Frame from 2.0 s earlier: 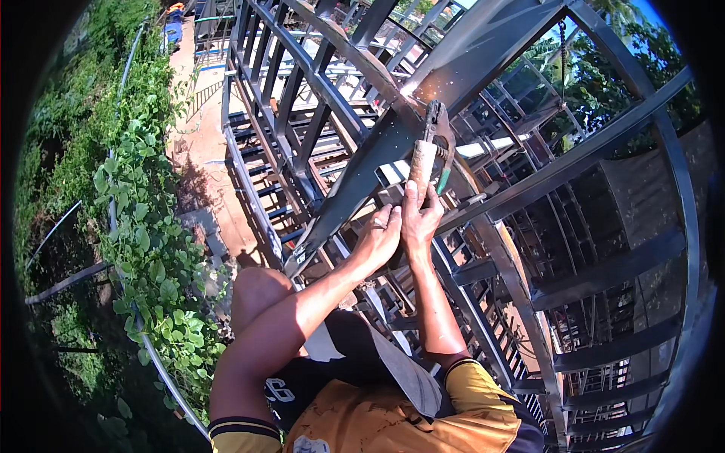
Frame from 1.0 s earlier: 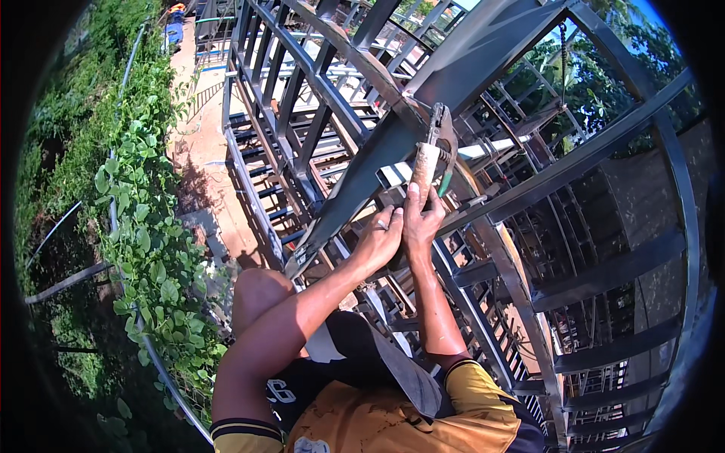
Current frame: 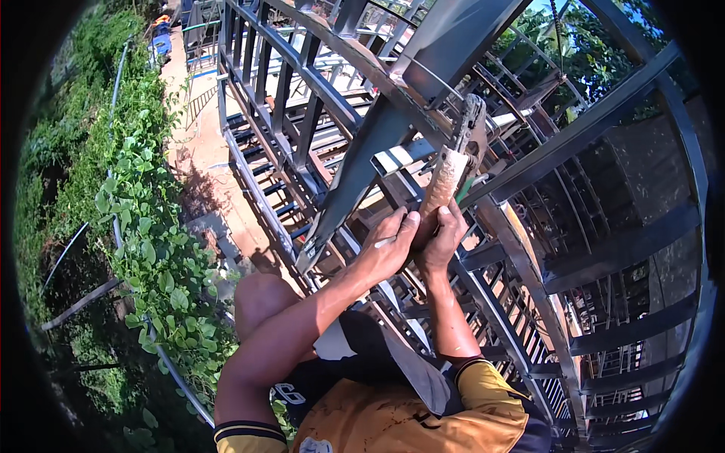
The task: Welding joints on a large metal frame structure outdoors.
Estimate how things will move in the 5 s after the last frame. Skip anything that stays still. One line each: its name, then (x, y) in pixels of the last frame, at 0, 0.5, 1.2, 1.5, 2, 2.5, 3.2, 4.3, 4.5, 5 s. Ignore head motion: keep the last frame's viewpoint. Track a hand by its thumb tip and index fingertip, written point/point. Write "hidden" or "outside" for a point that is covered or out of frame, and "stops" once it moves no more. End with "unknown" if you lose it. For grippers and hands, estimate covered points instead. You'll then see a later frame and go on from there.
welding electrode holder with wrapped handle: (449, 176) (417, 183) (349, 190) (362, 178) (366, 162) (271, 125) (203, 118) (304, 121) (289, 115) (229, 112)
dark gray welding face shield: (394, 357) (394, 357) (394, 357) (394, 357) (394, 357) (394, 357) (424, 338) (486, 365) (503, 332) (505, 298)
spare thin welding rod: (386, 240) (394, 220) (399, 217) (357, 245) (351, 259) (388, 240) (457, 274) (534, 289) (553, 296) (599, 313)
left hand: (414, 216)/(406, 214) (384, 233)/(372, 230) (354, 254)/(348, 254) (356, 225)/(342, 227) (360, 206)/(369, 201) (311, 178)/(300, 169) (240, 172)/(231, 148) (310, 180)/(282, 146) (299, 175)/(271, 145) (278, 158)/(258, 139)
right hand: (446, 206)/(436, 192) (427, 211)/(405, 203) (377, 213)/(354, 204) (384, 202)/(363, 194) (390, 189)/(377, 174) (373, 224)/(343, 225) (433, 256)/(419, 277) (519, 326)/(515, 320) (552, 304)/(553, 291) (570, 296)/(573, 298)

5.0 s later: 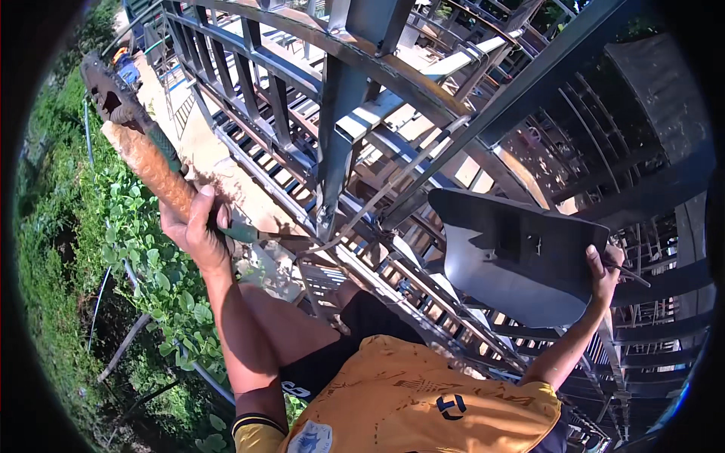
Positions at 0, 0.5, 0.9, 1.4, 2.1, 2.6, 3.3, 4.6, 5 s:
welding electrode holder with wrapped handle: (147, 164) (124, 179) (114, 136) (148, 131) (151, 194) (149, 175) (166, 166) (155, 123) (185, 131)
dark gray welding face shield: (519, 255) (523, 263) (528, 269) (525, 267) (524, 265) (504, 252) (482, 242) (480, 243) (489, 246)
spare thin welding rod: (625, 272) (638, 239) (625, 237) (621, 240) (620, 230) (593, 207) (584, 210) (569, 214) (559, 212)
left hand: (207, 185)/(188, 171) (153, 186)/(162, 147) (120, 103)/(152, 86) (143, 106)/(179, 88) (153, 183)/(167, 177) (160, 173)/(173, 162) (177, 166)/(187, 162) (170, 152)/(178, 141) (185, 164)/(193, 153)
right hand: (591, 250)/(596, 251) (604, 236)/(600, 224) (589, 238)/(583, 223) (587, 243)/(578, 227) (588, 236)/(581, 226) (550, 207)/(551, 212) (549, 211)/(546, 208) (537, 214)/(537, 200) (540, 208)/(543, 198)

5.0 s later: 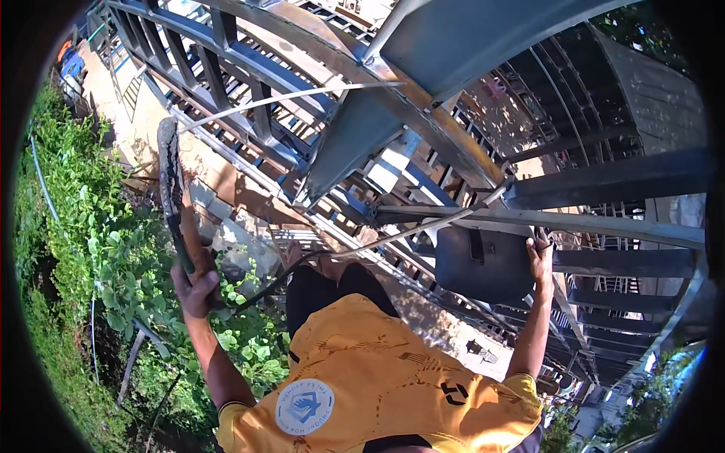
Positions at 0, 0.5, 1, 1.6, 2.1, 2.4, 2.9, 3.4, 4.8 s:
welding electrode holder with wrapped handle: (185, 221) (181, 191) (182, 194) (199, 198) (224, 245) (210, 267) (199, 262) (155, 224) (229, 196)
dark gray welding face shield: (484, 258) (484, 257) (482, 261) (477, 297) (380, 255) (325, 256) (304, 244) (317, 210) (623, 188)
spare thin welding rod: (546, 242) (542, 240) (541, 247) (515, 299) (373, 205) (285, 185) (365, 134) (396, 236) (630, 340)
left hand: (212, 274)/(204, 242) (208, 246)/(199, 233) (214, 245)/(207, 210) (240, 254)/(229, 213) (275, 270)/(254, 233) (257, 278)/(237, 251) (249, 281)/(221, 268) (186, 276)/(187, 244) (229, 239)/(227, 212)
right hand: (531, 238)/(534, 226) (529, 232)/(532, 225) (530, 242)/(532, 235) (527, 291)/(532, 288) (385, 218)/(396, 213) (294, 200)/(314, 195) (348, 148)/(357, 170) (390, 231)/(395, 225) (624, 283)/(632, 291)

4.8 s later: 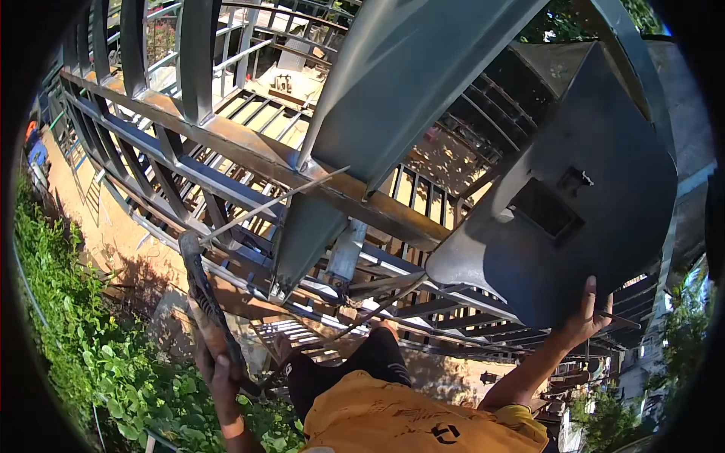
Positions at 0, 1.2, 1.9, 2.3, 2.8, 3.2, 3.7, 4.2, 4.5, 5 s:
welding electrode holder with wrapped handle: (211, 319) (231, 290) (218, 282) (211, 296) (213, 312) (220, 290) (217, 333) (226, 352) (232, 362) (240, 376)
dark gray welding face shield: (561, 198) (540, 196) (372, 226) (357, 224) (355, 239) (368, 233) (359, 244) (343, 262) (358, 251) (353, 251)
spare thin welding rod: (617, 319) (635, 297) (576, 256) (574, 262) (587, 274) (586, 269) (596, 270) (577, 269) (575, 261) (577, 280)
left hand: (222, 358)/(212, 333) (236, 335)/(219, 301) (219, 317)/(216, 289) (214, 312)/(215, 287) (221, 314)/(218, 289) (220, 314)/(216, 283) (220, 323)/(216, 299) (226, 325)/(219, 299) (238, 334)/(232, 315) (239, 344)/(236, 328)
right hand: (590, 279)/(604, 278) (594, 257)/(601, 256) (500, 239)/(512, 216) (493, 233)/(507, 201) (512, 237)/(507, 217) (512, 237)/(507, 219) (513, 239)/(512, 219) (487, 242)/(489, 216) (497, 237)/(501, 215) (499, 268)/(509, 238)

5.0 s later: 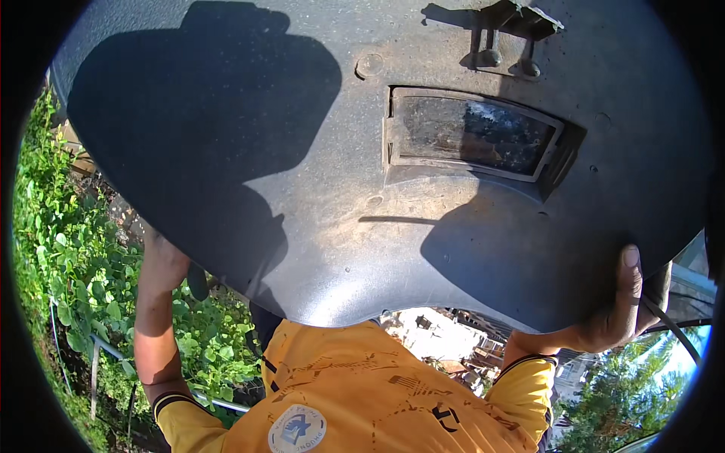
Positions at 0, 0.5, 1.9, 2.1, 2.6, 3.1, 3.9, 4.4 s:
dark gray welding face shield: (419, 147) (416, 146) (416, 141) (417, 141) (421, 138) (427, 135) stops
spare thin welding rod: (671, 326) (672, 330) (670, 332) (670, 334) (667, 339) (665, 353) (665, 342) (665, 341)
left hand: (202, 236)/(202, 214) (206, 232)/(205, 208) (200, 206)/(201, 187) (197, 215)/(197, 195) (200, 212)/(201, 197) (202, 200)/(205, 193) (193, 209)/(200, 209) (194, 200)/(200, 196)
right hand: (605, 263)/(629, 239) (605, 271)/(646, 246) (605, 268)/(635, 245) (603, 270)/(631, 245) (599, 276)/(623, 255) (598, 285)/(619, 260) (593, 274)/(624, 240) (599, 276)/(630, 240)

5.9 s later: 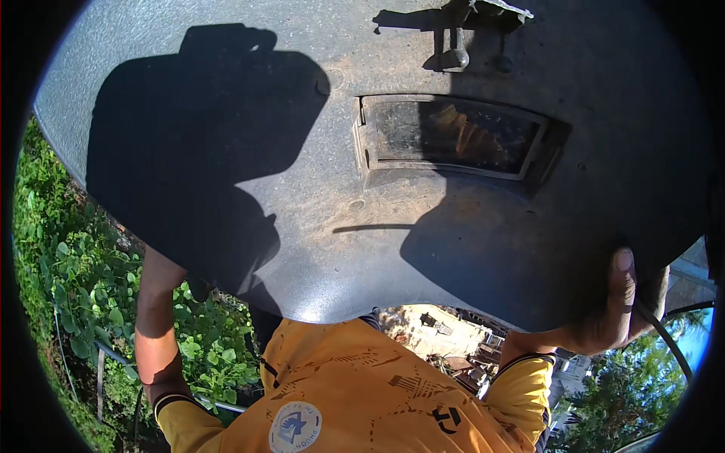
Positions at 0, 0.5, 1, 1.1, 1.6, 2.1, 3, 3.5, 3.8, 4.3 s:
left hand: (196, 231)/(194, 210) (196, 238)/(193, 213) (199, 234)/(196, 207) (199, 235)/(196, 206) (204, 238)/(199, 210) (203, 236)/(197, 209) (196, 233)/(190, 197) (214, 233)/(210, 206) stops
right hand: (633, 271)/(642, 240) (649, 261)/(653, 228) (649, 263)/(652, 230) (649, 260)/(651, 227) (642, 256)/(643, 225) (634, 250)/(636, 220) (621, 250)/(624, 223) (618, 251)/(621, 228) (621, 250)/(625, 223) (639, 256)/(643, 224)

